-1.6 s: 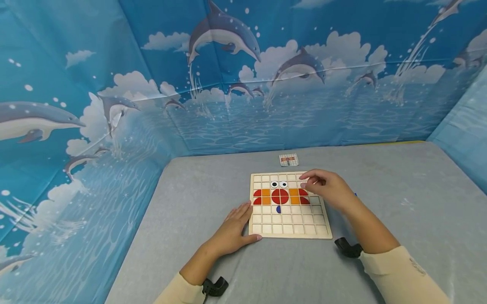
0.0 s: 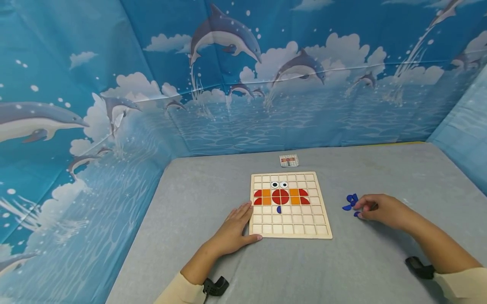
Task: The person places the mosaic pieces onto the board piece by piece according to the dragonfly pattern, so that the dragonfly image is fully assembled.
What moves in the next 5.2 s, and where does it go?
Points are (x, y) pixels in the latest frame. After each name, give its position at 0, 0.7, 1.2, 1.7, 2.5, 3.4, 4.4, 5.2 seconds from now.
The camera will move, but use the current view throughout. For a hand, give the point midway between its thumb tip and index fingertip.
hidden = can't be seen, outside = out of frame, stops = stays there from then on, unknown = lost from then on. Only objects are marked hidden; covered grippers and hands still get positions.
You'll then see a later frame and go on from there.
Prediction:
blue semicircle mosaic piece: (357, 214) (356, 209) (345, 206) (330, 204) (302, 201) (285, 209) stops
right hand: (363, 213) (362, 212) (351, 208) (335, 205) (308, 203) (294, 206) (292, 208) (295, 202)

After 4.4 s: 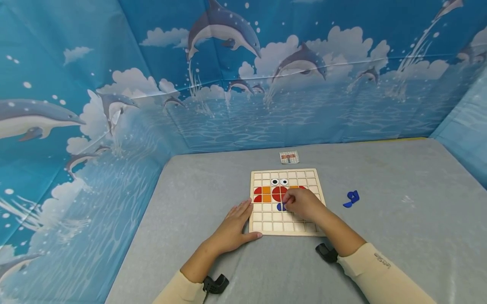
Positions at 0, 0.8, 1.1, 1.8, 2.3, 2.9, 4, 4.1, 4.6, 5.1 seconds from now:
blue semicircle mosaic piece: (348, 204) (348, 204) (348, 204) (348, 204) (348, 204) (347, 204) (335, 199) (331, 198) (313, 202) (294, 205)
right hand: (292, 205) (295, 199) (301, 189) (328, 183) (343, 194) (353, 204) (341, 200) (337, 199) (318, 204) (302, 208)

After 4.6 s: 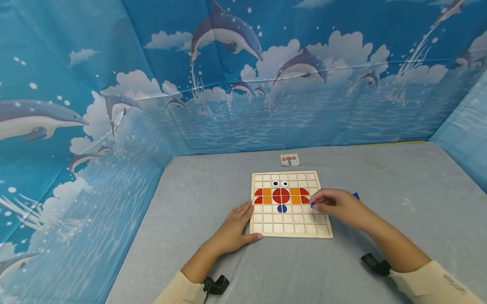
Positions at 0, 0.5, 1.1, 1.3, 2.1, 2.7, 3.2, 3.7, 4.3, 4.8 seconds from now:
blue semicircle mosaic piece: (314, 203) (295, 207) (280, 213) (279, 218) stops
right hand: (319, 206) (303, 210) (289, 212) (288, 214) (288, 216) (287, 217) (286, 215) (291, 202) (311, 185) (334, 182)

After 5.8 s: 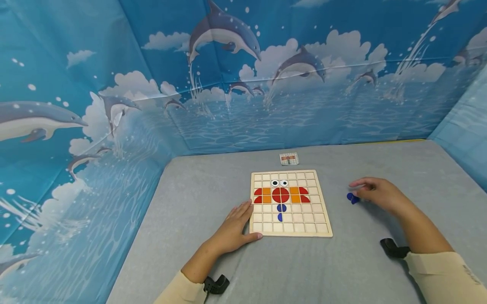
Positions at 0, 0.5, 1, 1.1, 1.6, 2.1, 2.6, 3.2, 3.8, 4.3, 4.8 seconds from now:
blue semicircle mosaic piece: (355, 195) (355, 195) (358, 197) (358, 198) (361, 199) (363, 193) (354, 184) (335, 190) (317, 203) (304, 213) (292, 218)
right hand: (359, 189) (362, 195) (364, 197) (365, 197) (369, 201) (370, 194) (359, 184) (341, 188) (324, 203) (310, 211) (299, 216)

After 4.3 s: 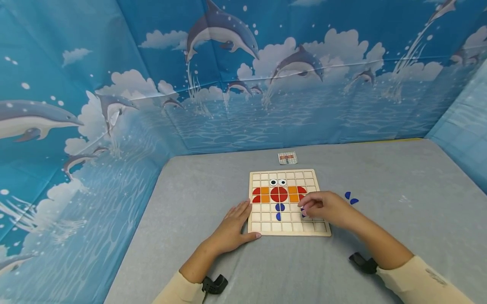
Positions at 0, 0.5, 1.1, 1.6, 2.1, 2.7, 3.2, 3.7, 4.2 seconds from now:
blue semicircle mosaic piece: (303, 212) (290, 217) (285, 216) stops
right hand: (309, 210) (297, 215) (292, 213) (292, 215) (291, 215) (298, 201) (312, 188) (337, 178) (350, 184)

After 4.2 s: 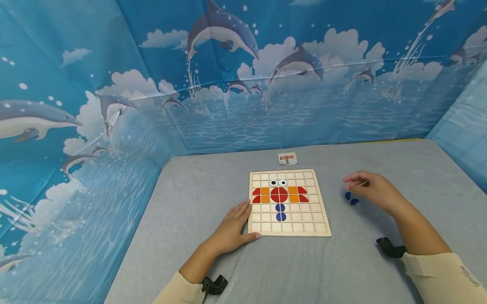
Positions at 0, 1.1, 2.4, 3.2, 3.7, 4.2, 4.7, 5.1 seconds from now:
blue semicircle mosaic piece: (348, 196) (349, 195) (332, 187) (300, 202) (287, 213) (280, 224) (279, 228) (280, 229)
right hand: (351, 184) (355, 196) (340, 184) (309, 200) (294, 213) (288, 221) (287, 226) (286, 227)

